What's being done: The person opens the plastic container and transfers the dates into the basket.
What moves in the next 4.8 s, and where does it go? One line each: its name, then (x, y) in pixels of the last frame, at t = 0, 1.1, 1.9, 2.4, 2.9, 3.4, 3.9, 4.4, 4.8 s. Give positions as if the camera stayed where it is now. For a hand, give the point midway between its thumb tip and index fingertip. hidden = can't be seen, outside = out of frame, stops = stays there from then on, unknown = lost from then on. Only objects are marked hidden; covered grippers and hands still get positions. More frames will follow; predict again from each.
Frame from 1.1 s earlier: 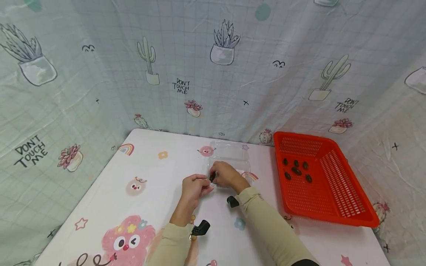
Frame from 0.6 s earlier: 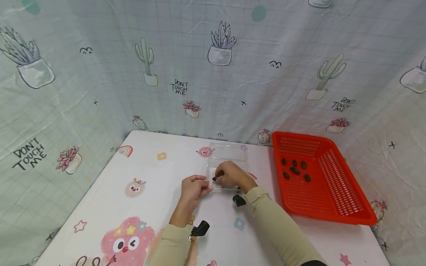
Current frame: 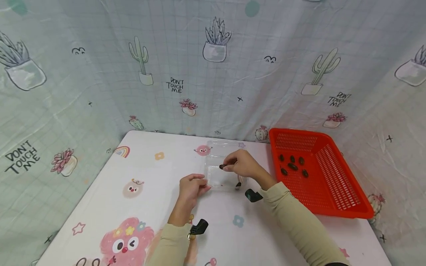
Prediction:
dark brown date: (222, 167) (267, 153) (285, 157) (286, 168) (288, 177) stops
right hand: (222, 169) (268, 155) (286, 160) (286, 170) (289, 177) (289, 179) (288, 161) (270, 153) (249, 160)

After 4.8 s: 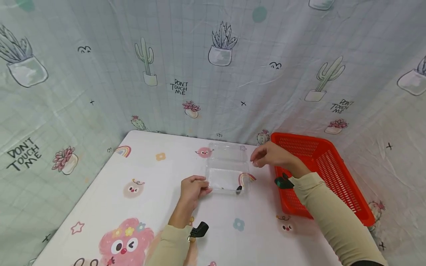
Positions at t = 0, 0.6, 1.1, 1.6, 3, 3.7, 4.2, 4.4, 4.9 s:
dark brown date: (239, 189) (239, 189) (237, 186) (234, 184) (285, 159) (303, 166) (301, 177) (299, 178) (300, 180)
right hand: (251, 163) (237, 184) (238, 189) (234, 185) (284, 160) (301, 168) (299, 176) (298, 179) unknown

